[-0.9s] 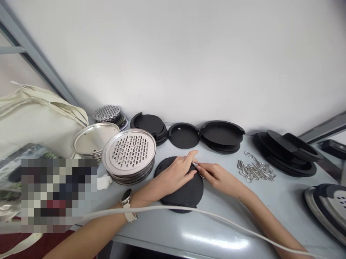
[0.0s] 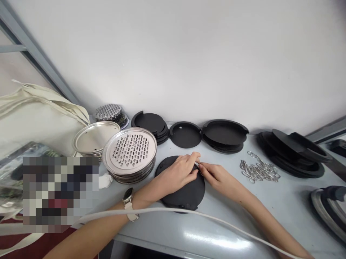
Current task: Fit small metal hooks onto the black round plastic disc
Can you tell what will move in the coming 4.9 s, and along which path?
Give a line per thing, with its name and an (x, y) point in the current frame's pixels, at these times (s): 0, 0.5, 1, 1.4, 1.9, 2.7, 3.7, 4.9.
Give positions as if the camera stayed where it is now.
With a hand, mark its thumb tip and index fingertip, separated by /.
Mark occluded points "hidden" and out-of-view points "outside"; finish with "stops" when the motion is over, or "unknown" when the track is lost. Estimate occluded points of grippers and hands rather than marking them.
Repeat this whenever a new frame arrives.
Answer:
right hand: (199, 166)/(205, 179) (199, 166)/(206, 179) (199, 167)/(204, 179) (200, 168)/(201, 178) (199, 169)/(204, 180) (203, 170)/(211, 182) (204, 169)/(214, 179) (202, 170)/(211, 183)

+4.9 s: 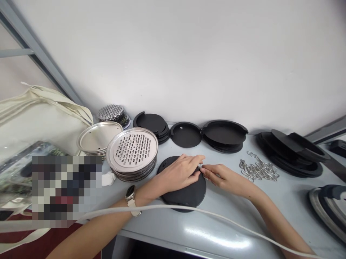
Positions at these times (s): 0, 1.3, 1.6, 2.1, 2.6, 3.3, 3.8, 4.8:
right hand: (202, 169)/(211, 182) (203, 168)/(206, 177) (203, 168)/(208, 179) (202, 168)/(208, 179) (202, 168)/(207, 179) (203, 171)/(210, 181) (202, 168)/(204, 177) (201, 167)/(202, 176)

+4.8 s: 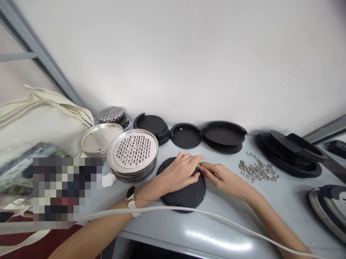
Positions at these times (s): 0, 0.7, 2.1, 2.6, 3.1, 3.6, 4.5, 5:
left hand: (199, 172)/(206, 161) (199, 173)/(207, 164) (198, 172)/(207, 165) (199, 172)/(206, 168) stops
right hand: (201, 168)/(202, 177) (201, 168)/(202, 177) (204, 171)/(213, 179) (203, 171)/(211, 180) stops

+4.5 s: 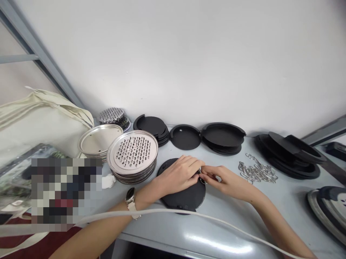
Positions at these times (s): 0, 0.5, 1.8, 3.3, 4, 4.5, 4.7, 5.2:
black round plastic disc: (181, 186) (181, 186) (182, 186) (180, 202) stops
small metal hook: (201, 174) (201, 173) (202, 173) (206, 194) (205, 193) (206, 192) (206, 193) (208, 191)
left hand: (199, 174)/(206, 170) (199, 175)/(207, 170) (199, 176)/(207, 166) (200, 195)/(195, 193) (202, 188)/(200, 188) (207, 188)/(205, 189) (210, 190)/(207, 187) (212, 188)/(207, 186)
right hand: (202, 175)/(212, 184) (203, 176)/(211, 184) (204, 175)/(211, 185) (207, 198)/(212, 212) (207, 198)/(213, 213) (207, 200)/(213, 214) (206, 202)/(212, 214) (211, 198)/(213, 188)

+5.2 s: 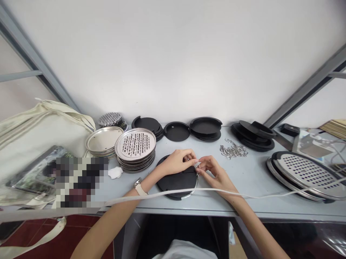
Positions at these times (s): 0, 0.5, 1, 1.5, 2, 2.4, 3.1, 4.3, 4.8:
left hand: (199, 162)/(196, 162) (194, 175)/(187, 170) (191, 174)/(186, 170) (191, 174)/(186, 170) stops
right hand: (199, 168)/(200, 163) (197, 169)/(195, 166) (196, 170)/(193, 167) (198, 174)/(192, 166) stops

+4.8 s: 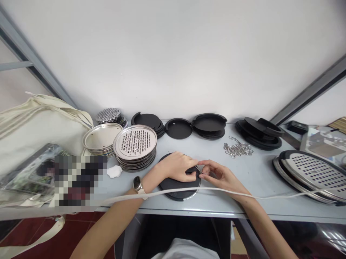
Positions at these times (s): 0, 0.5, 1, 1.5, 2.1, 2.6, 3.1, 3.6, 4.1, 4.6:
black round plastic disc: (179, 177) (179, 177) (179, 177) (180, 177) (180, 177) (180, 176) (179, 176) (179, 175) (179, 173) (177, 168)
small metal hook: (200, 169) (199, 169) (199, 169) (199, 169) (200, 170) (206, 192) (211, 192) (204, 166) (194, 142) (202, 148)
left hand: (195, 173)/(191, 169) (195, 173)/(191, 169) (195, 174)/(192, 169) (195, 174)/(192, 168) (195, 173)/(192, 168) (196, 173)/(192, 169) (195, 171)/(190, 167) (195, 171)/(191, 167) (193, 167)/(189, 164) (189, 158)/(185, 157)
right hand: (201, 174)/(197, 166) (201, 174)/(197, 165) (201, 173)/(198, 166) (202, 172)/(199, 166) (202, 170)/(199, 167) (201, 170)/(199, 167) (214, 194)/(212, 182) (211, 168)/(212, 167) (196, 139)/(199, 141) (195, 141)/(200, 147)

